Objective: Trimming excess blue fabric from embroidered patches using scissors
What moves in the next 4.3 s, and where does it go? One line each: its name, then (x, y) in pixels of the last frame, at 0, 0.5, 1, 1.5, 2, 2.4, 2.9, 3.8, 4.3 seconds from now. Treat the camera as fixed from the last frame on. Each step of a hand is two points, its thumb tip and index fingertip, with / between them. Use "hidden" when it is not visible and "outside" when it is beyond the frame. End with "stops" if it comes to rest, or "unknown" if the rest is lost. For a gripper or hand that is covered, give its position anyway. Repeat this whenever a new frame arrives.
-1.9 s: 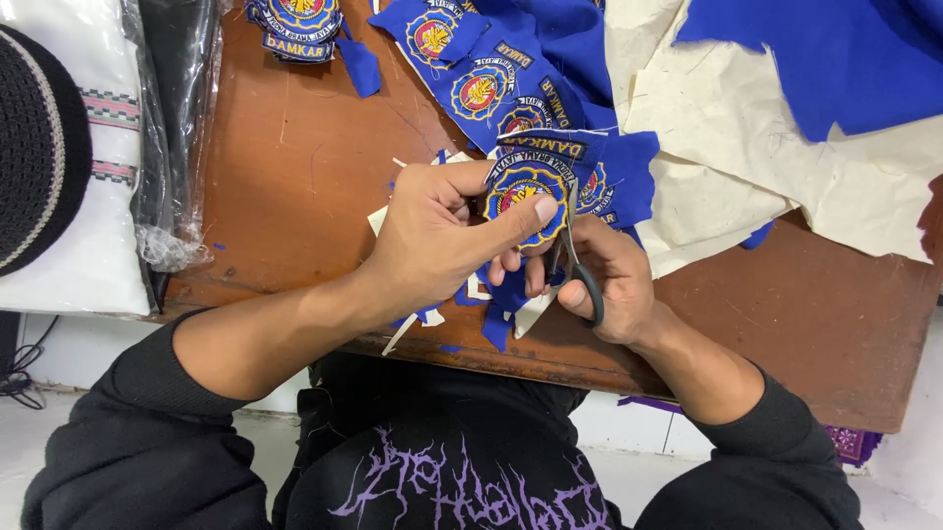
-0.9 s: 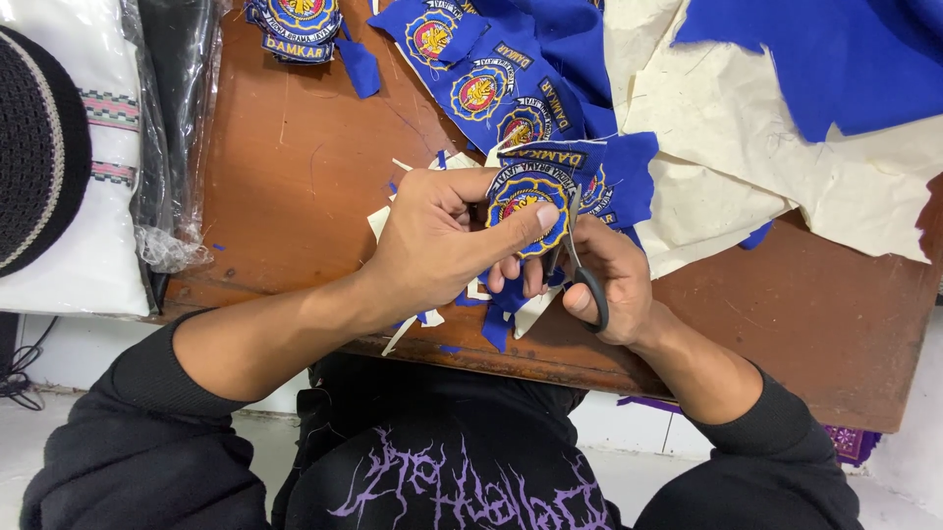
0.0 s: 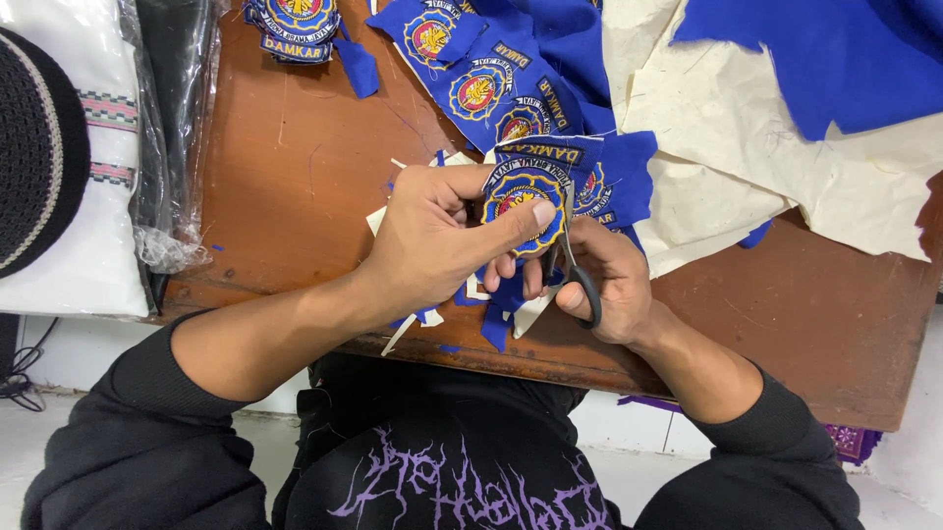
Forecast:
left hand: (546, 214)/(539, 229) (555, 224)/(550, 225) (548, 219)/(536, 228) (552, 219)/(552, 212) (549, 221)/(549, 213) (547, 219)/(548, 215) (552, 218)/(551, 214) (556, 222)/(558, 219) (538, 209)/(549, 191)

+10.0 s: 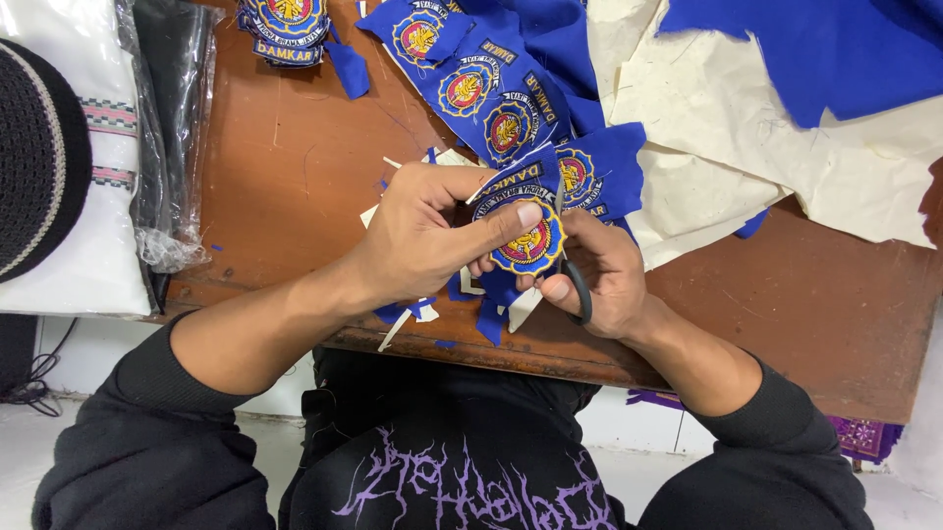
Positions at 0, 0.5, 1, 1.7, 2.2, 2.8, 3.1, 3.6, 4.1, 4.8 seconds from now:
black-handled scissors: (563, 252) (562, 252) (561, 252) (565, 238) (565, 232) (550, 233) (553, 222) (552, 227) (554, 228) (551, 235)
embroidered DAMKAR patch with blue edging: (522, 215) (521, 216) (518, 217) (517, 198) (519, 192) (475, 134) (475, 142) (498, 166) stops
left hand: (528, 210)/(538, 208) (527, 213)/(536, 212) (525, 215)/(535, 212) (529, 182)/(531, 179) (541, 208)/(542, 179) (488, 137)/(481, 135) (491, 140)/(479, 138) (511, 166)/(498, 172) (514, 175)/(492, 185) (525, 183)/(520, 165)
right hand: (543, 289)/(529, 252) (544, 288)/(531, 251) (543, 294)/(528, 255) (548, 278)/(528, 244) (553, 269)/(537, 238) (539, 275)/(524, 234) (536, 259)/(530, 219) (540, 262)/(536, 214) (541, 265)/(535, 220) (525, 258)/(543, 205)

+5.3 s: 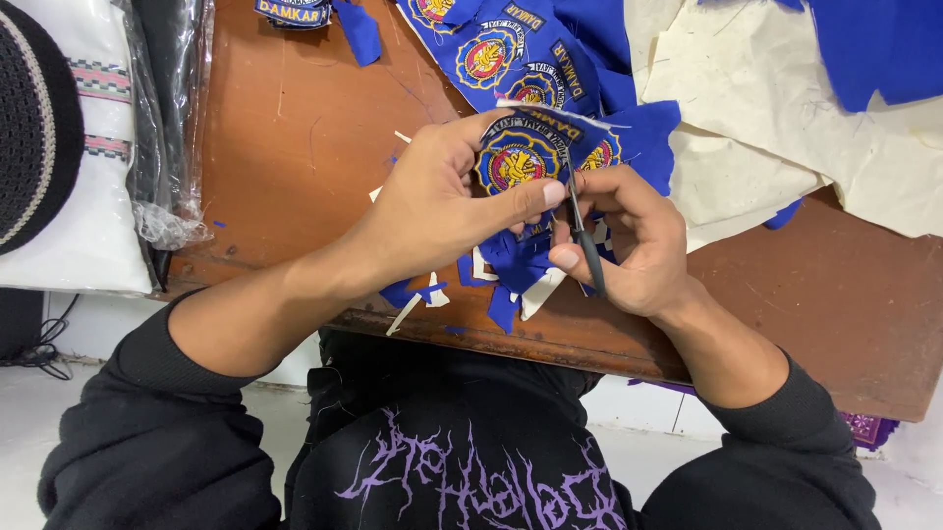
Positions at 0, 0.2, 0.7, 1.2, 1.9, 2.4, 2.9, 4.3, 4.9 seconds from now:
left hand: (563, 184)/(554, 173) (560, 186)/(548, 200) (552, 180)/(556, 176) (556, 180)/(545, 195) (550, 185)/(556, 157) (555, 184)/(560, 154) (560, 186)/(567, 149) (558, 180)/(562, 159) (555, 182)/(544, 195)
right hand: (552, 251)/(568, 196) (557, 249)/(563, 198) (579, 244)/(573, 193) (573, 250)/(564, 196) (542, 256)/(562, 196) (542, 255)/(565, 195) (543, 256)/(571, 194) (553, 258)/(560, 212) (576, 256)/(557, 225)

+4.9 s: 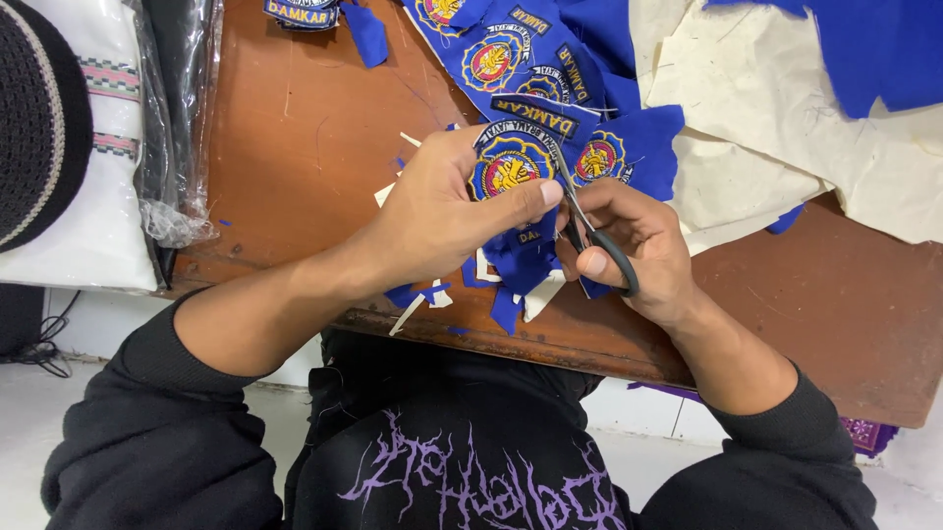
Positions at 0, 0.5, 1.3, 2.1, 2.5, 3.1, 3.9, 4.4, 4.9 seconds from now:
black-handled scissors: (579, 215) (575, 216) (573, 217) (570, 214) (660, 189) (643, 171) (622, 191) (741, 156) (705, 160)
embroidered DAMKAR patch with blue edging: (517, 159) (516, 161) (518, 166) (517, 164) (514, 148) (544, 182) (518, 151) (528, 165) (530, 168)
blue and white fabric offcut: hidden hidden hidden hidden hidden hidden (559, 213) (621, 159) (601, 187)
left hand: (561, 184)/(549, 197) (557, 188)/(559, 182) (554, 196)/(547, 200) (553, 200)/(540, 205) (550, 186)/(554, 172) (594, 210)/(589, 164) (556, 136)/(552, 122) (560, 159)/(565, 135) (560, 160)/(567, 140)
right hand: (580, 258)/(561, 227) (577, 261)/(563, 224) (575, 259)/(564, 233) (572, 262)/(563, 230) (628, 234)/(629, 203) (580, 200)/(616, 152) (570, 226)/(593, 175) (669, 151)/(728, 125) (623, 171)/(690, 122)

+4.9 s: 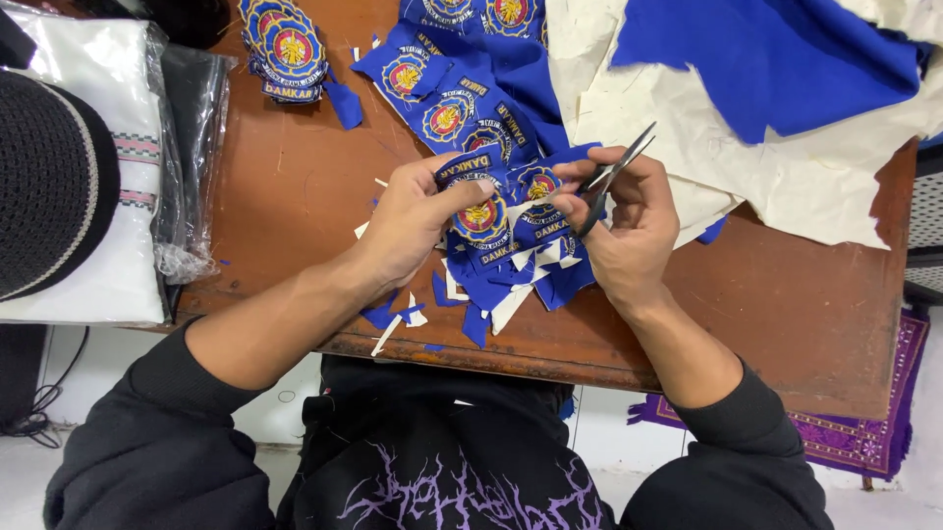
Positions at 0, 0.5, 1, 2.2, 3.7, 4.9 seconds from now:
black-handled scissors: (609, 178) (564, 190) (544, 194) (539, 191) (527, 233) (535, 232)
blue and white fabric offcut: (530, 205) (525, 202) hidden (517, 196) (528, 178) (528, 178)
left hand: (497, 187)/(504, 172) (494, 185)/(489, 168) (483, 173)/(480, 157) (478, 180)/(475, 161) (485, 185)/(492, 185) (491, 195)/(488, 214)
right hand: (549, 192)/(593, 151) (523, 222)/(551, 172) (536, 223)/(546, 175) (538, 226)/(546, 186) (541, 274)/(510, 207) (553, 273)/(523, 208)

